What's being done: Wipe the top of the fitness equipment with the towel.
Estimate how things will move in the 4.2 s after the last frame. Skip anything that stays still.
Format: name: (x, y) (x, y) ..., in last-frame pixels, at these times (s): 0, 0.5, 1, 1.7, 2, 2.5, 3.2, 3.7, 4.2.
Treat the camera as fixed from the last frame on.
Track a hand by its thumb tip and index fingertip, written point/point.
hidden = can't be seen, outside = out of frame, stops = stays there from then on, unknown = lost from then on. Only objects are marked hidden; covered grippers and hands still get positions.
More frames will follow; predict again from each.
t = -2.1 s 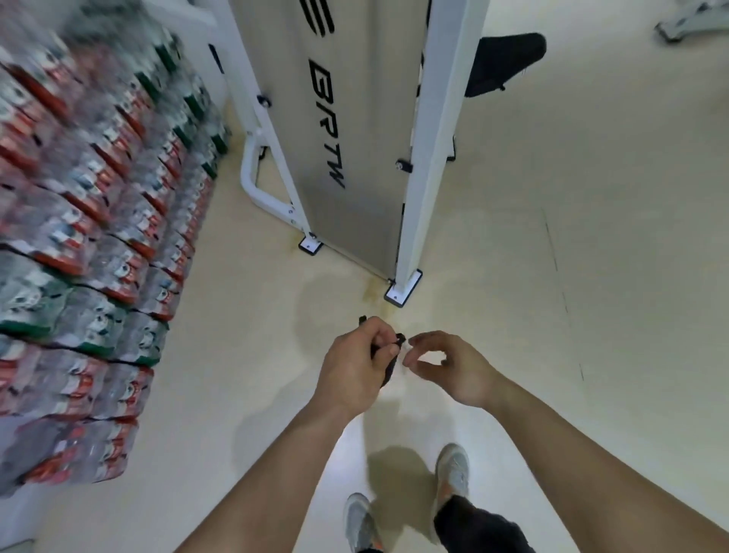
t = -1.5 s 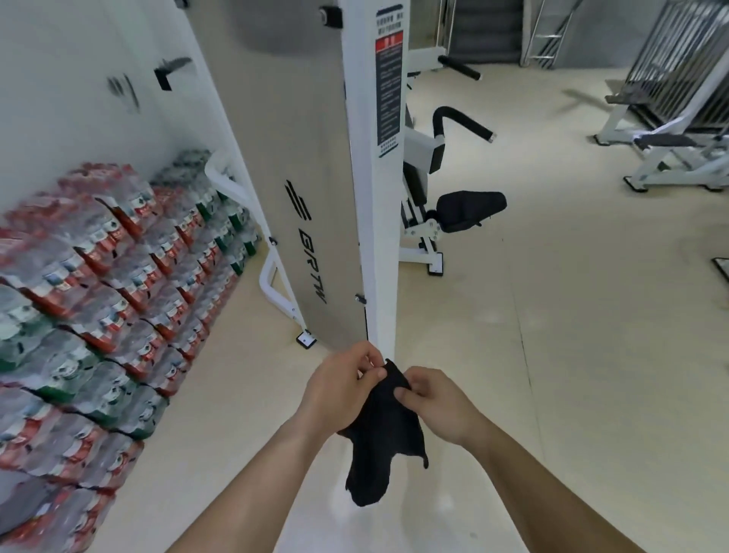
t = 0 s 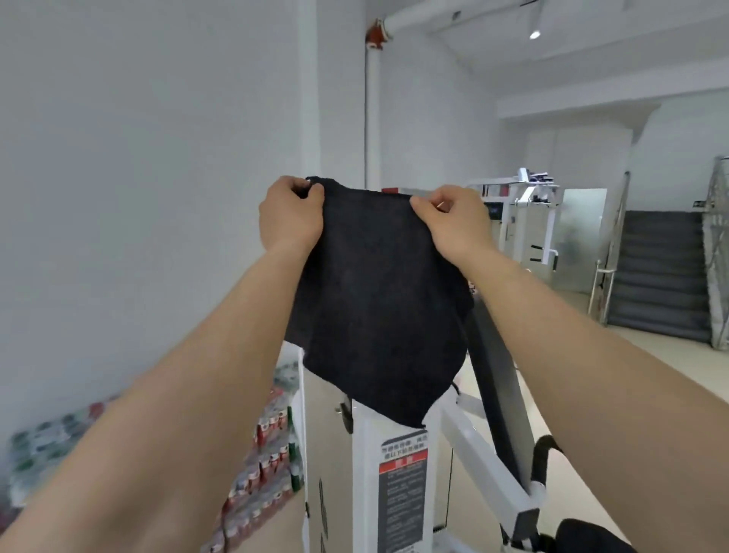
black towel: (382, 299) (387, 312) (381, 312) (387, 293) (386, 289) (367, 277) (343, 262) (322, 265) (313, 263)
left hand: (318, 184)/(312, 185) (317, 208)/(314, 202) (314, 224)/(316, 206) (325, 216)/(311, 206) (322, 214)/(303, 192) (318, 213)/(303, 203) (314, 204)/(321, 181) (309, 208)/(325, 208) (307, 208)/(323, 206)
right hand: (413, 195)/(418, 216) (389, 191)/(381, 203) (354, 227)/(349, 195) (335, 212)/(335, 188) (338, 211)/(334, 199) (328, 206)/(326, 206) (312, 202)/(321, 211) (298, 215)/(324, 211) (302, 212)/(324, 214)

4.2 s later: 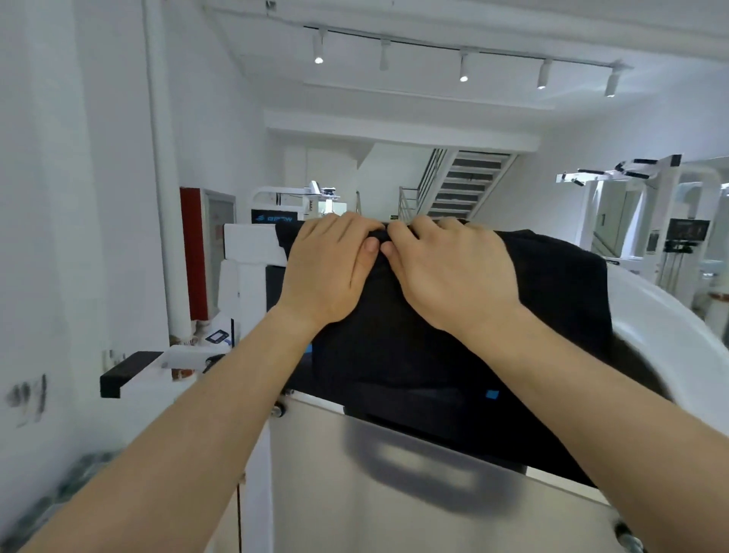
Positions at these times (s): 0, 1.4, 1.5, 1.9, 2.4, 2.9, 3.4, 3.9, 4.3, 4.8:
black towel: (404, 325) (483, 342) (505, 341) (356, 313) (318, 301) (531, 345) (631, 377) (646, 381) (620, 368) (619, 378)
left hand: (372, 233)/(377, 228) (479, 233)/(459, 246) (503, 234)/(478, 247) (333, 222)/(338, 231) (296, 219)/(302, 228) (511, 229)/(493, 242) (625, 249)/(592, 258) (667, 274)/(611, 260) (649, 273)/(600, 238) (630, 274)/(588, 237)
right hand: (392, 241)/(413, 243) (497, 242)/(506, 235) (525, 244)/(529, 236) (346, 225)/(371, 241) (309, 228)/(334, 242) (549, 253)/(557, 253) (670, 296)/(623, 257) (669, 302)/(613, 260) (605, 276)/(584, 242) (607, 262)/(573, 246)

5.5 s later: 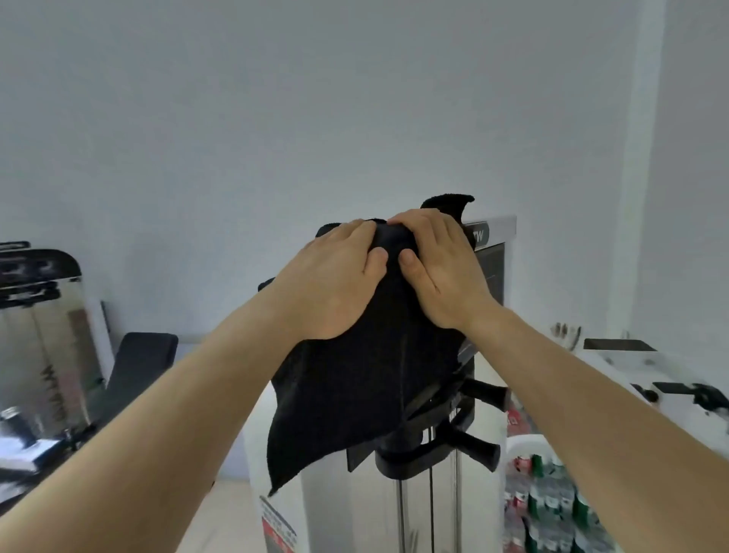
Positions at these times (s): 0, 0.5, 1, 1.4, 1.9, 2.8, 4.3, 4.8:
black towel: (370, 348) (420, 302) (445, 296) (450, 294) (487, 274) (422, 308) (358, 360) (324, 419)
left hand: (379, 245)/(379, 242) (437, 218)/(411, 228) (463, 215)/(430, 226) (456, 216)/(436, 231) (501, 209)/(483, 219) (417, 225)/(392, 239) (351, 278)/(358, 236) (306, 334)/(323, 279)
right hand: (402, 241)/(393, 222) (443, 218)/(428, 222) (452, 220)/(431, 219) (458, 219)/(439, 220) (500, 210)/(483, 219) (435, 215)/(411, 222) (381, 235)/(360, 217) (350, 338)/(364, 279)

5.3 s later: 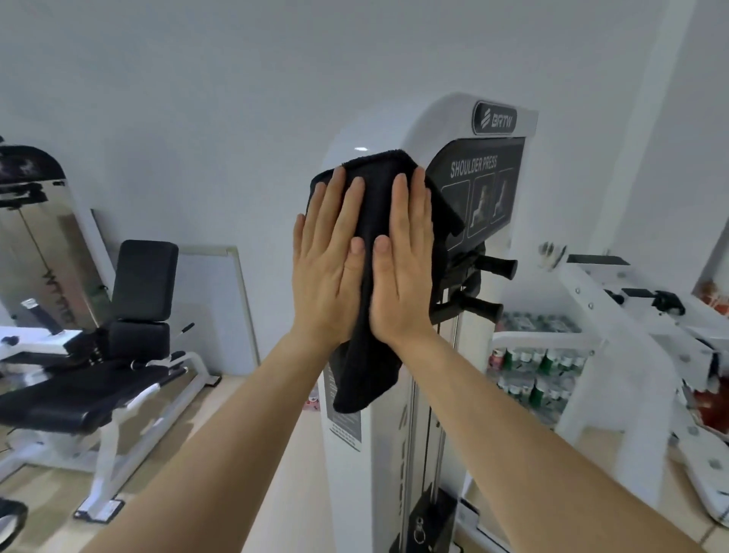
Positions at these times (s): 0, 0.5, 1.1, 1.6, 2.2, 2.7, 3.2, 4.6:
black towel: (367, 274) (373, 288) (369, 326) (366, 358) (368, 441) (368, 516) (368, 526) outside
left hand: (354, 232)/(349, 181) (359, 244)/(355, 192) (363, 298)/(353, 245) (359, 344)/(344, 292) (361, 428)/(347, 388) (362, 499)/(351, 473) (362, 503)/(348, 468) outside
right hand: (383, 233)/(404, 181) (393, 252)/(410, 205) (388, 305)/(403, 257) (379, 343)/(392, 295) (381, 424)/(395, 388) (377, 504)/(389, 467) (375, 510)/(386, 470) outside/(384, 541)

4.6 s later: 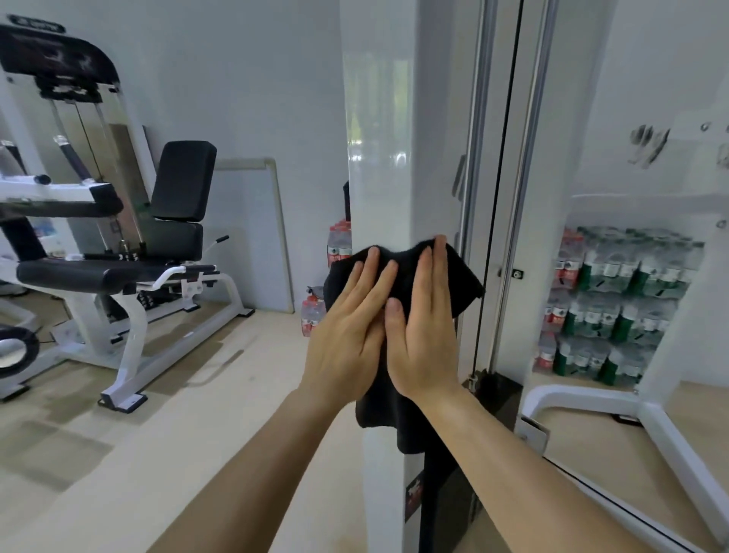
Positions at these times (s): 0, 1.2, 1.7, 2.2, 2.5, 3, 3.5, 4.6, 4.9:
black towel: (393, 325) (381, 326) (396, 404) (396, 415) (396, 437) (390, 470) (383, 546) outside outside
left hand: (382, 305)/(389, 259) (422, 275)/(374, 243) (424, 362)/(381, 336) (421, 367)/(376, 340) (418, 397)/(369, 376) (418, 435)/(370, 415) (414, 521)/(373, 503) outside outside/(372, 538)
right hand: (396, 292)/(428, 245) (444, 308)/(435, 263) (481, 406)/(467, 377) (472, 398)/(462, 366) (481, 466)/(473, 439) (452, 542)/(442, 527) outside outside outside

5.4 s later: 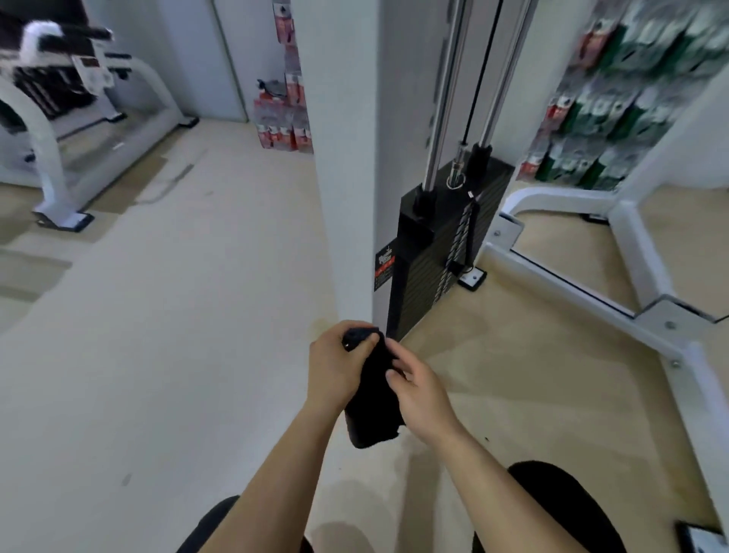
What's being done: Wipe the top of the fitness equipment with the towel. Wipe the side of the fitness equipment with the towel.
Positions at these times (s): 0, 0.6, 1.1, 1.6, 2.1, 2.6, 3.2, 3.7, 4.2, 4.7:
right hand: (390, 372)/(383, 338) (415, 282)/(395, 243) unknown

